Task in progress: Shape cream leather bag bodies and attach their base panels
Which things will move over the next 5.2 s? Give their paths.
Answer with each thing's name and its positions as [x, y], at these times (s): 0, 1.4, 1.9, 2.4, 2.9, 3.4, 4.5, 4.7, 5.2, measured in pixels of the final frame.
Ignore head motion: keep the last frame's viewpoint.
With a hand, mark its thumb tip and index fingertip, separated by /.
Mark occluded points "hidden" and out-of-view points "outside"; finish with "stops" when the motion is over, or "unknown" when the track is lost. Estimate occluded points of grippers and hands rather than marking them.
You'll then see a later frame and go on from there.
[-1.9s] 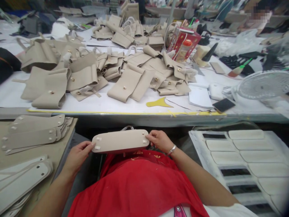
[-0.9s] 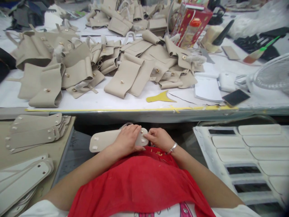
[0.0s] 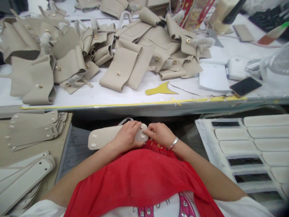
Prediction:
cream leather bag with oval base panel: [117, 137] [114, 137] [119, 136] [113, 137] [114, 137] [114, 135] [110, 136] stops
left hand: [143, 142]/[144, 125] [84, 140]/[83, 146] [76, 135]/[77, 142] [82, 137]/[82, 143] [83, 136]/[85, 141] [86, 135]/[87, 140] [86, 137]/[86, 142] stops
right hand: [144, 131]/[149, 136] [137, 131]/[147, 137] [138, 132]/[147, 136] [137, 132]/[146, 136] [137, 131]/[146, 136] [136, 131]/[146, 136] [109, 148]/[110, 130] [103, 149]/[102, 130] [90, 150]/[91, 130]

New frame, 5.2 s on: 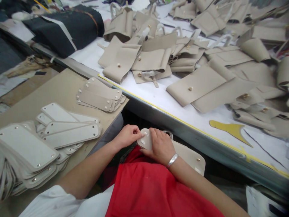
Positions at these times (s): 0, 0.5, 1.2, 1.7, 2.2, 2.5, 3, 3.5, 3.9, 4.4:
left hand: [146, 134]/[140, 137] [145, 134]/[139, 134] [172, 153]/[172, 140] [171, 156]/[171, 141] [168, 166]/[176, 146] [168, 166]/[181, 157] [163, 164]/[175, 166] [166, 167]/[173, 168] [150, 157]/[158, 150] [166, 174]/[172, 154]
right hand: [142, 149]/[150, 130] [143, 149]/[149, 131] [177, 170]/[182, 146] [180, 160]/[181, 146] [176, 171]/[181, 147] [176, 171]/[181, 146] [180, 171]/[175, 158] [183, 176]/[177, 167] [199, 183]/[192, 171] [176, 174]/[177, 156]

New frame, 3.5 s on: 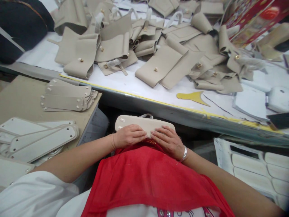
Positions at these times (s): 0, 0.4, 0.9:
left hand: [141, 141]/[148, 140] [127, 137]/[132, 129] [141, 145]/[145, 128]
right hand: [157, 143]/[150, 137] [168, 143]/[162, 136] [150, 143]/[148, 128]

